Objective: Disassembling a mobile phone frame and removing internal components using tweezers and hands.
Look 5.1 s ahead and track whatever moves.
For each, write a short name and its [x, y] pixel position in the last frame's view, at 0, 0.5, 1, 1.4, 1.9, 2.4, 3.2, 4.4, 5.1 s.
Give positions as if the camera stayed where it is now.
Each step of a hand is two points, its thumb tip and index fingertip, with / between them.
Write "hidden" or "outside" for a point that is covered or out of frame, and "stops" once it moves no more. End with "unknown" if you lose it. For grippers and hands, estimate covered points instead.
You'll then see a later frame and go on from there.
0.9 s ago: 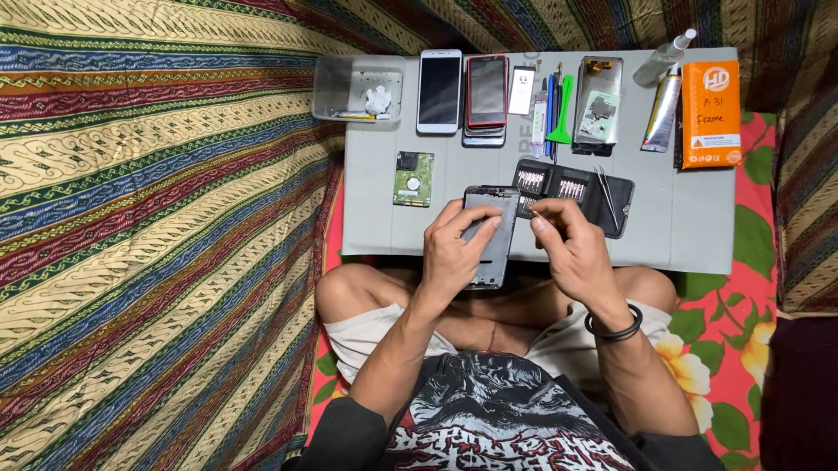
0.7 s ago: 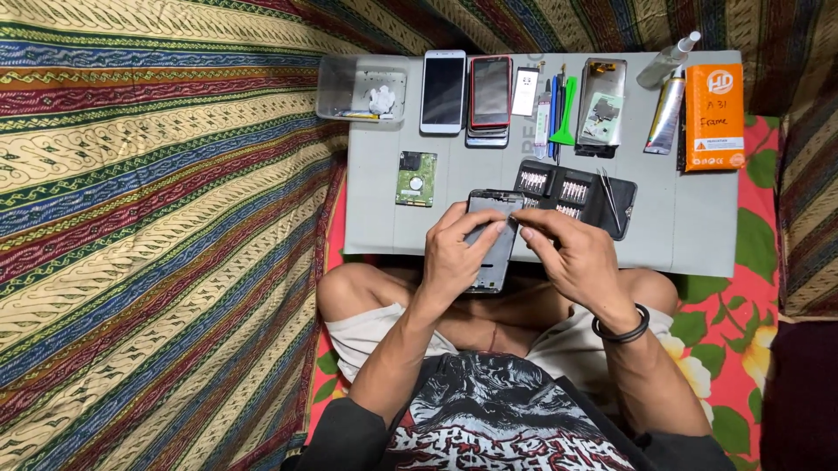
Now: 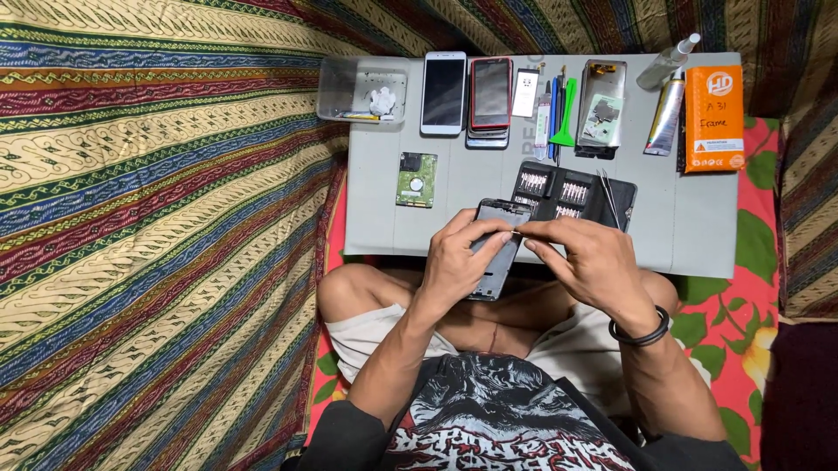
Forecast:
opened phone frame: [495, 250] [495, 253] [495, 256] [492, 256] [489, 219] [497, 210] [502, 217] [500, 217] [493, 179]
small metallic phone component: [517, 233] hidden hidden hidden [548, 224] [528, 239] [538, 248] [560, 243] [559, 211]
left hand: [506, 235]/[510, 228] [504, 237]/[510, 231] [507, 241]/[509, 233] [507, 243]/[508, 233] [479, 216]/[449, 159] [488, 212]/[468, 165] [493, 223]/[491, 191] [489, 200]/[473, 174] [477, 191]/[488, 191]
right hand: [531, 242]/[522, 231] [533, 237]/[525, 231] [531, 250]/[522, 238] [530, 253]/[518, 242] [545, 237]/[545, 214] [526, 253]/[532, 227] [538, 258]/[544, 236] [562, 257]/[566, 229] [562, 226]/[571, 198]

